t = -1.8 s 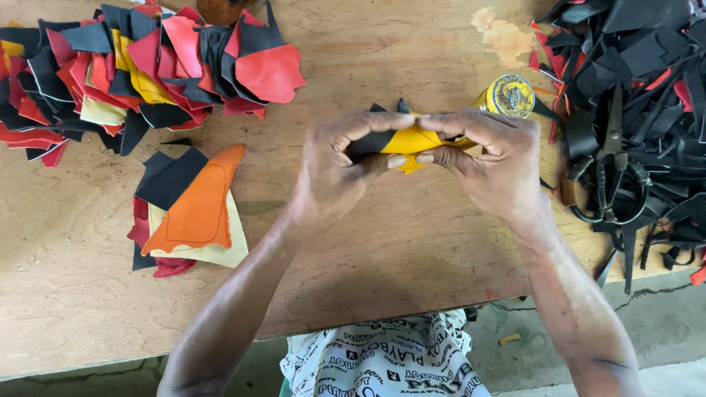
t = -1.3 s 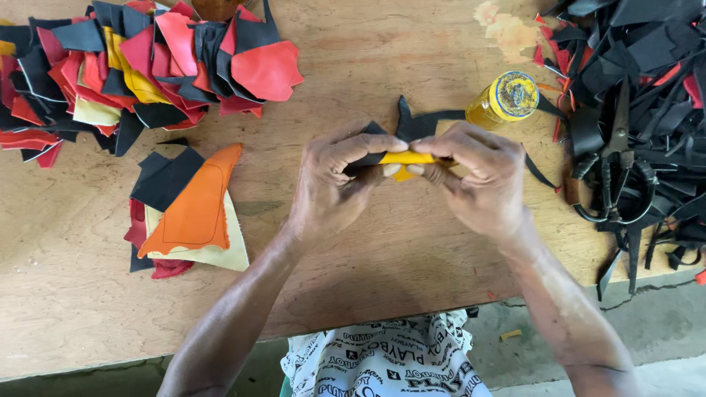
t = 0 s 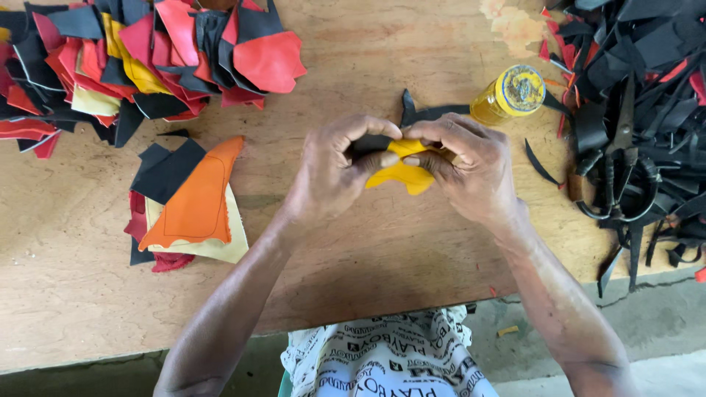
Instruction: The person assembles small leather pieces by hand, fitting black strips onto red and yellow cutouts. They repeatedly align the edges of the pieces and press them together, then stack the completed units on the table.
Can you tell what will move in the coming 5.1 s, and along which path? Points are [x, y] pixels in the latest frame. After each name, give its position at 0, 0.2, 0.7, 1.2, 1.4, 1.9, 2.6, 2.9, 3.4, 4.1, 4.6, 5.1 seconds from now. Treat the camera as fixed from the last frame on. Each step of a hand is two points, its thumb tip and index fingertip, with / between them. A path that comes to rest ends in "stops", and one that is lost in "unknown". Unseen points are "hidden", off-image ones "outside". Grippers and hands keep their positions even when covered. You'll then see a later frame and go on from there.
yellow leather cutout with black strip: [402, 161] [395, 168] [405, 172] [414, 176] [416, 167] [414, 175] [417, 172] [409, 152] [404, 153] [397, 174] [405, 198] [399, 167]
left hand: [393, 156]/[395, 131] [387, 140]/[391, 111] [392, 135]/[388, 113] [398, 152]/[402, 130] [398, 153]/[403, 137] [397, 148]/[404, 137] [400, 147]/[404, 124] [392, 160]/[382, 110] [408, 171]/[403, 122] [399, 180]/[400, 155] [405, 188]/[400, 174] [390, 179]/[384, 130]
right hand: [411, 160]/[414, 127] [401, 157]/[416, 116] [409, 148]/[420, 120] [411, 145]/[420, 127] [422, 145]/[427, 126] [418, 148]/[421, 136] [417, 145]/[424, 135] [429, 155]/[459, 138] [417, 167]/[426, 129] [408, 183]/[413, 156] [407, 191]/[413, 174] [410, 187]/[425, 144]

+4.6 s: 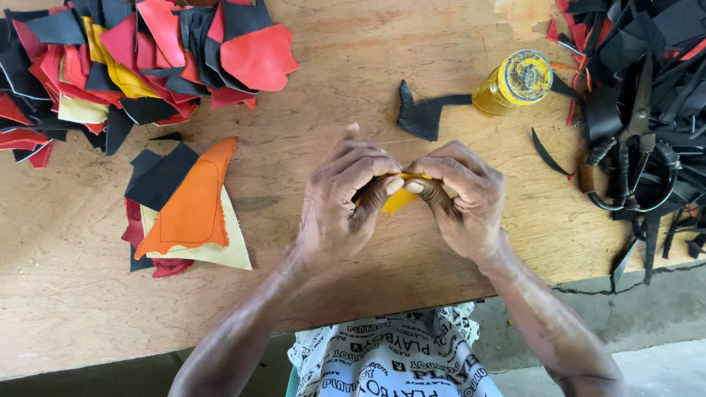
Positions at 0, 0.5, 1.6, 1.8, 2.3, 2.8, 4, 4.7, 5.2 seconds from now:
yellow leather cutout with black strip: [402, 192] [394, 159] [371, 162] [351, 193] [216, 206] [219, 212] [236, 217] [158, 231] [127, 227]
small stack of orange, cream, red and black leather pieces: [185, 206] [185, 206] [185, 206] [185, 206] [185, 206] [185, 206] [212, 215] [117, 231] [97, 221]
left hand: [401, 182]/[395, 168] [386, 172]/[378, 120] [342, 152]/[328, 123] [330, 187]/[299, 150] [204, 203]/[134, 161] [220, 199]/[121, 176] [242, 196]/[185, 170] [160, 207]/[90, 199] [123, 211]/[25, 195]
right hand: [404, 185]/[410, 167] [407, 180]/[422, 134] [398, 176]/[421, 146] [371, 197]/[378, 186] [267, 257]/[240, 220] [263, 256]/[219, 233] [277, 267]/[232, 236] [207, 272]/[144, 244] [205, 238]/[163, 205]

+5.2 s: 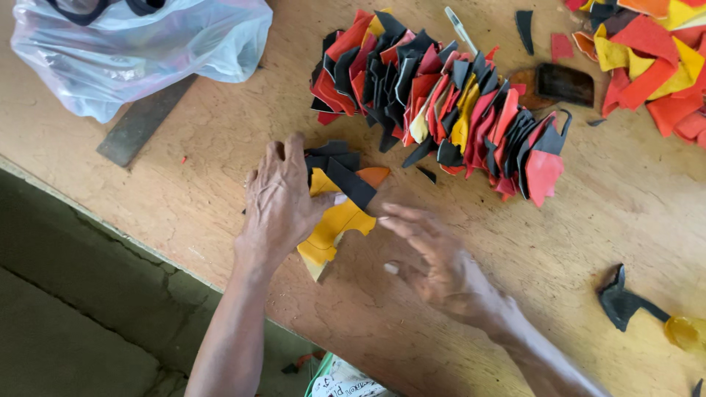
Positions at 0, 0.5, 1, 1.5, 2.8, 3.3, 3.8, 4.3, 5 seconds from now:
yellow leather cutout with black strip: [333, 213] [332, 225] [332, 225] [332, 225] [332, 225] [332, 225] [332, 225] [332, 225] [317, 233]
small stack of orange, cream, red and black leather pieces: [329, 198] [320, 208] [320, 208] [320, 208] [320, 208] [320, 208] [320, 208] [320, 208] [311, 218]
long row of stacked red, black and yellow leather pieces: [439, 101] [439, 101] [443, 102] [471, 111] [614, 284] [610, 303] [621, 380] stops
left hand: [342, 200]/[298, 142] [361, 104]/[297, 45] [393, 48]/[349, 1] [422, 69]/[394, 22] [655, 235]/[640, 192] [679, 220]/[640, 182] [626, 204]/[635, 170] [366, 231]/[364, 188] [330, 246]/[278, 176]
right hand: [385, 271]/[379, 223] [504, 211]/[532, 172] [538, 190]/[517, 150] [519, 210]/[534, 147] [562, 352]/[639, 323] [558, 371]/[632, 347] [542, 329]/[605, 309] [376, 259]/[391, 215] [340, 244]/[349, 195]

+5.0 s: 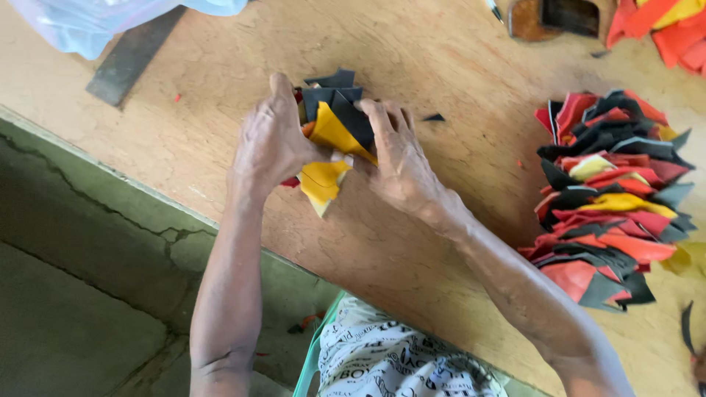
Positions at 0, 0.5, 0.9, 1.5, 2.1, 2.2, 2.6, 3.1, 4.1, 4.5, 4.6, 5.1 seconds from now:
yellow leather cutout with black strip: [333, 143] [498, 107] [588, 83] [585, 35] [627, 56] [629, 66] [643, 87] [659, 112] stops
small stack of orange, cream, red and black leather pieces: [325, 132] [501, 78] [618, 60] [613, 13] [651, 37] [648, 49] [566, 124] [638, 122] stops
black leather scrap with a thin tail: [640, 290] [640, 290] [640, 290] [640, 290] [640, 290] [640, 290] [640, 290] [640, 290] [640, 290] [638, 336] [652, 335] [667, 325]
left hand: [345, 161]/[291, 96] [495, 107]/[499, 26] [589, 43]/[635, 4] outside [634, 49]/outside [637, 64]/outside [644, 126]/[684, 130] outside [562, 302]/[626, 250] [566, 301]/[620, 250] [568, 301]/[624, 255] [656, 359]/outside
right hand: [354, 159]/[361, 102] [528, 136]/[575, 80] [631, 122]/[654, 94] [610, 126]/[641, 121] [637, 124]/[684, 114] [637, 125]/[686, 108] [632, 135]/[689, 131] outside [623, 310]/[674, 288] [648, 356]/[669, 331] [658, 363]/[683, 332] [685, 355]/outside

